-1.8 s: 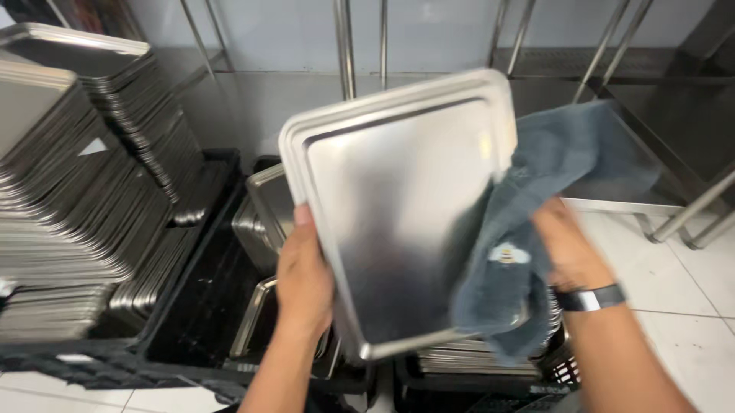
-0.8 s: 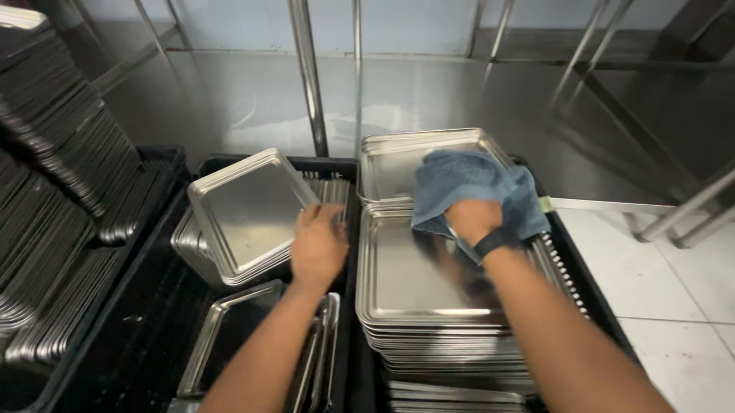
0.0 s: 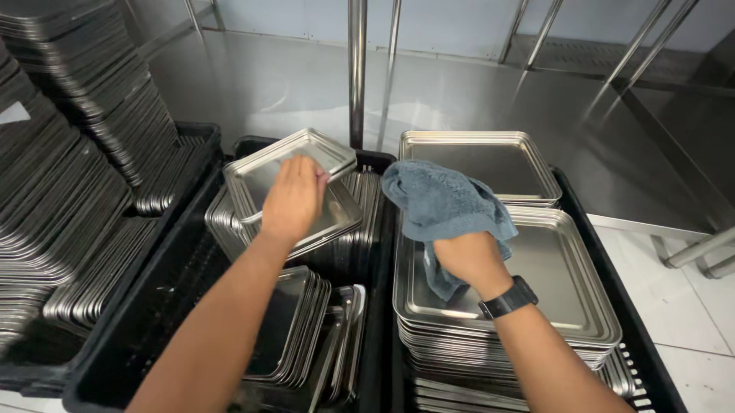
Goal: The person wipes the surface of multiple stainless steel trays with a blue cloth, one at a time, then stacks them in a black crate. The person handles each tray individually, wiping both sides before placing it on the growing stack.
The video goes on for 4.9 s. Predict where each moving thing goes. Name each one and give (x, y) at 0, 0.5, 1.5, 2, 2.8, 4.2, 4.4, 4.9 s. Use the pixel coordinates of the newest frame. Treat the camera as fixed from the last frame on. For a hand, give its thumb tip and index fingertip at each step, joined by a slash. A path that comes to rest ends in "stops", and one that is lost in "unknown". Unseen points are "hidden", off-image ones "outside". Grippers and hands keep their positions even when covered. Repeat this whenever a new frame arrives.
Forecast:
blue cloth: (446, 212) (403, 209) (435, 181) (414, 196) (433, 164) (419, 277) (359, 295) (292, 323)
bunch of steel trays: (289, 172) (288, 173) (251, 101) (268, 330) (255, 224) (255, 199) (281, 161) (234, 256)
left hand: (328, 183)/(319, 177) (330, 182)/(318, 177) (112, 64)/(154, 82) (101, 340)/(200, 284) (185, 259)/(187, 197) (185, 199)/(205, 191) (234, 209)/(251, 199) (145, 206)/(225, 220)
right hand: (430, 220)/(432, 194) (360, 219)/(359, 196) (476, 128)/(457, 124) (438, 188)/(440, 159) (454, 121)/(423, 107) (483, 216)/(432, 210) (396, 269)/(399, 251) (312, 363)/(282, 323)

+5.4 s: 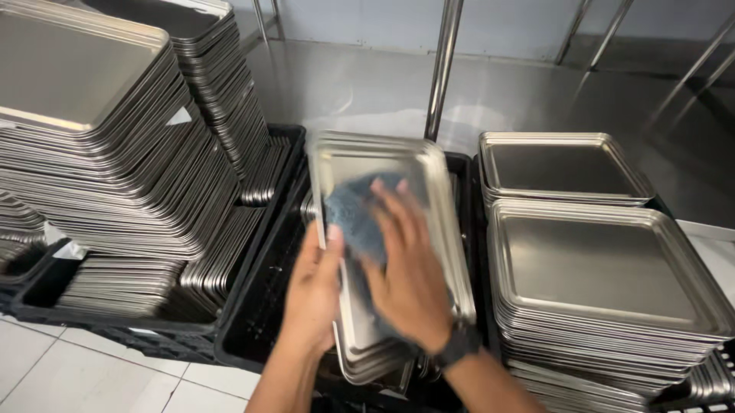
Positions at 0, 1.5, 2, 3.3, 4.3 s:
blue cloth: (365, 224) (558, 244) (495, 214) (536, 286) (581, 246)
bunch of steel trays: (390, 252) (500, 265) (457, 267) (454, 177) (607, 156)
left hand: (335, 238)/(339, 218) (385, 254)/(382, 212) (365, 255)/(359, 217) (390, 191)/(385, 185) (535, 204)/(533, 194)
right hand: (369, 261)/(371, 210) (547, 228)/(570, 187) (498, 231)/(519, 182) (555, 220)/(543, 209) (630, 211)/(609, 207)

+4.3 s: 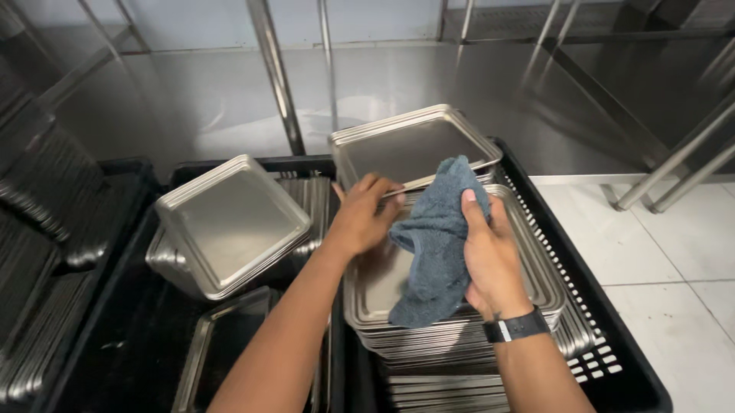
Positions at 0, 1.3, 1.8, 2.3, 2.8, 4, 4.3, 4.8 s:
blue cloth: (439, 241) (318, 265) (319, 257) (309, 229) outside (124, 297) (173, 246) (269, 296)
bunch of steel trays: (233, 225) (196, 175) (81, 238) (178, 381) (29, 322) (110, 359) (90, 364) outside
left hand: (398, 200)/(398, 189) (205, 187)/(205, 186) outside/(49, 307) (97, 348)/(182, 329) outside/(53, 316) (44, 347)/(109, 293) (43, 348)/(100, 292) outside
right hand: (472, 196)/(460, 192) (327, 214)/(330, 203) (354, 188)/(320, 193) (275, 239)/(319, 172) outside (127, 325)/(113, 247) (151, 286)/(191, 216) (283, 320)/(246, 295)

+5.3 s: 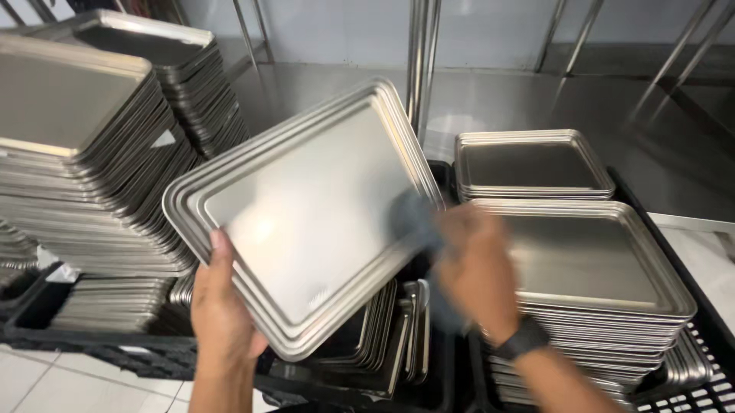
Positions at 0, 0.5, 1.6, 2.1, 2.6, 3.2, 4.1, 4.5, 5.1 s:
blue cloth: (423, 235) (654, 170) (408, 227) (424, 230) (427, 231) (451, 239) (416, 215) (401, 201) (431, 208)
bunch of steel trays: (304, 216) (504, 240) (557, 246) stops
bunch of steel trays: (372, 197) (372, 197) (372, 197) (349, 189) (354, 177) (389, 123) (320, 251) (354, 260) (302, 203)
left hand: (222, 235)/(255, 220) (417, 199)/(419, 204) (376, 239)/(376, 233) (380, 238)/(382, 218) (371, 207)/(366, 205) (243, 189)/(273, 177) (300, 297)/(314, 258) (324, 343)/(344, 266) (267, 299)/(270, 227)
right hand: (450, 260)/(438, 219) (623, 213)/(668, 170) (422, 234)/(422, 209) (433, 221)/(439, 206) (438, 221)/(444, 203) (510, 181)/(458, 175) (405, 227)/(412, 203) (401, 232)/(407, 187) (454, 253)/(435, 224)

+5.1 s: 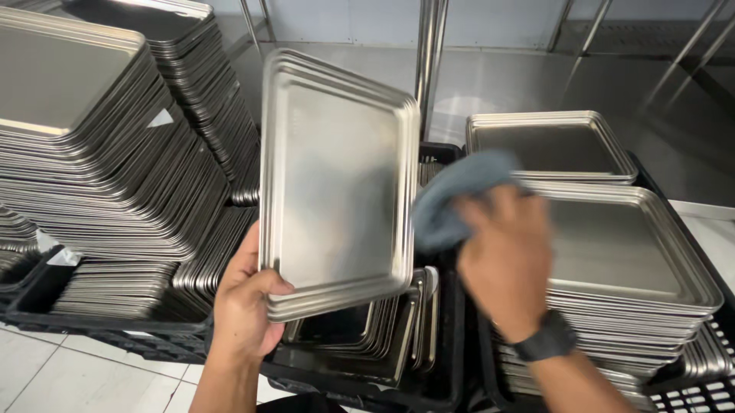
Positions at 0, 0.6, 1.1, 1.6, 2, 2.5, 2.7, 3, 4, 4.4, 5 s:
blue cloth: (457, 197) (490, 216) (459, 254) (392, 312) (475, 206) (386, 301) (455, 300) (414, 241) (468, 243) (465, 268) (383, 297)
bunch of steel trays: (339, 189) (337, 192) (331, 124) (361, 127) (318, 120) (313, 113) (268, 115) (298, 125) (349, 176) (388, 222) (375, 245)
left hand: (283, 289)/(286, 213) (282, 236)/(301, 257) (284, 206)/(297, 213) (307, 192)/(307, 184) (286, 187)/(303, 178) (282, 188)/(289, 182) (254, 186)/(277, 187) (268, 193)/(295, 187) (280, 205)/(290, 242) (315, 232)/(308, 267) (302, 216)/(341, 217)
right hand: (481, 246)/(461, 214) (448, 216)/(445, 220) (447, 245)/(455, 280) (403, 301)/(388, 288) (450, 236)/(455, 205) (422, 300)/(419, 304) (467, 241)/(446, 237) (407, 259)/(411, 247) (456, 262)/(456, 231) (480, 197)/(470, 184) (375, 360)/(376, 296)

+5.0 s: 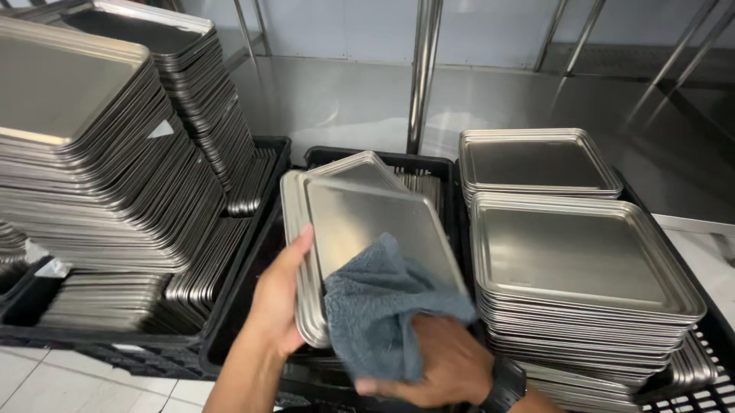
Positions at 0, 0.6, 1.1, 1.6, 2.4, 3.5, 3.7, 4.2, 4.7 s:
blue cloth: (381, 310) (422, 241) (467, 253) (442, 235) (498, 241) (682, 241) (522, 286) (512, 293) (485, 301)
bunch of steel trays: (373, 258) (375, 249) (412, 300) (401, 289) (425, 236) (576, 238) stops
left hand: (301, 228)/(339, 229) (334, 280)/(354, 261) (368, 287)/(372, 290) (382, 270)/(394, 265) (352, 261)/(364, 297) (495, 266)/(499, 257) (410, 228)/(411, 221) (375, 242)/(374, 243) (375, 248)/(372, 237)
right hand: (373, 375)/(373, 309) (430, 186)/(436, 167) (468, 158)/(465, 178) (426, 236)/(409, 225) (523, 187)/(537, 159) (715, 254)/(657, 226) (528, 285)/(528, 267) (519, 245)/(567, 290) (493, 249)/(513, 285)

